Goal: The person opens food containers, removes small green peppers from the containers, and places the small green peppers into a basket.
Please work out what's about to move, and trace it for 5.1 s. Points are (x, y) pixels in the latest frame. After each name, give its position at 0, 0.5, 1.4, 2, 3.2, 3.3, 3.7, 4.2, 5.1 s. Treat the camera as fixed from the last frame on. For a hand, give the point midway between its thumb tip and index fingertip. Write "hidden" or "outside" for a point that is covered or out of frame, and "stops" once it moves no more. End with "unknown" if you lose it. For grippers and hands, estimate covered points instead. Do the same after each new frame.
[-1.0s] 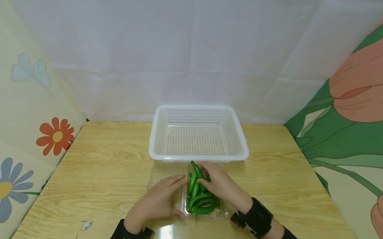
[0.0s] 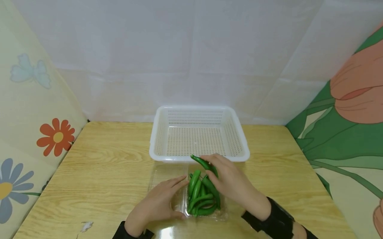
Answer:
small curved green pepper: (205, 164) (217, 148) (220, 144) (222, 147) (214, 147) (208, 145) stops
right hand: (212, 165) (223, 148) (230, 145) (233, 148) (234, 151) (233, 151) (230, 151) (220, 162) (209, 182)

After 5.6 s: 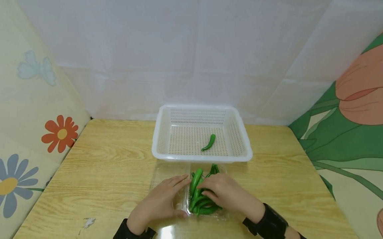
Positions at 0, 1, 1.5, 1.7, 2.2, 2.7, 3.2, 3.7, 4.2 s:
right hand: (208, 192) (209, 199) (208, 197) (209, 196) (209, 199) (209, 202) (208, 201) (207, 197) (206, 194)

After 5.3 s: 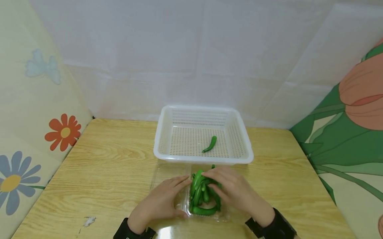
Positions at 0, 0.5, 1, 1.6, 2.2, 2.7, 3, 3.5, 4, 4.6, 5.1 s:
pair of slender green peppers: (209, 181) (215, 166) (215, 157) (217, 151) (219, 152) (191, 149) stops
right hand: (213, 181) (222, 166) (223, 158) (226, 151) (228, 151) (229, 153) (229, 153) (228, 154) (224, 163) (218, 172) (217, 178)

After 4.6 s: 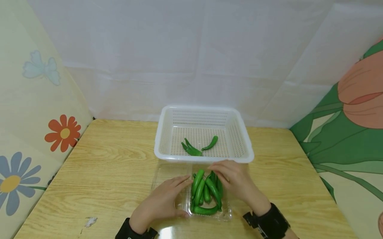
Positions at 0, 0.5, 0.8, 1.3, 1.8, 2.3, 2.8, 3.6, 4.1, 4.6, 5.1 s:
plump green pepper: (213, 188) (213, 188) (213, 188) (214, 188) (213, 188) (214, 186) (217, 184) (217, 181) (217, 181) (219, 179) (224, 166)
right hand: (219, 172) (217, 178) (216, 180) (214, 184) (212, 186) (213, 184) (215, 181) (215, 177) (215, 176) (216, 173) (223, 161)

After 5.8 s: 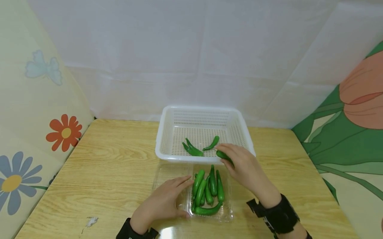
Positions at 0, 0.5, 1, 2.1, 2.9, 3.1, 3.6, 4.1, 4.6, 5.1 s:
right hand: (226, 154) (227, 151) (228, 150) (227, 154) (228, 154) (231, 153) (230, 157) (228, 165) (220, 176) (215, 190)

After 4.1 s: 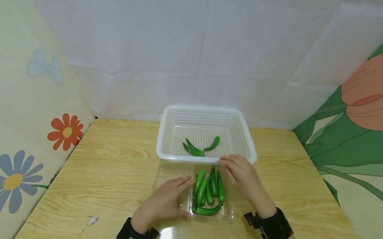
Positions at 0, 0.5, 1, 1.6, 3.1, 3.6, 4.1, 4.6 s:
right hand: (229, 165) (221, 177) (216, 191) (213, 199) (209, 213) (209, 212) (208, 209) (207, 204)

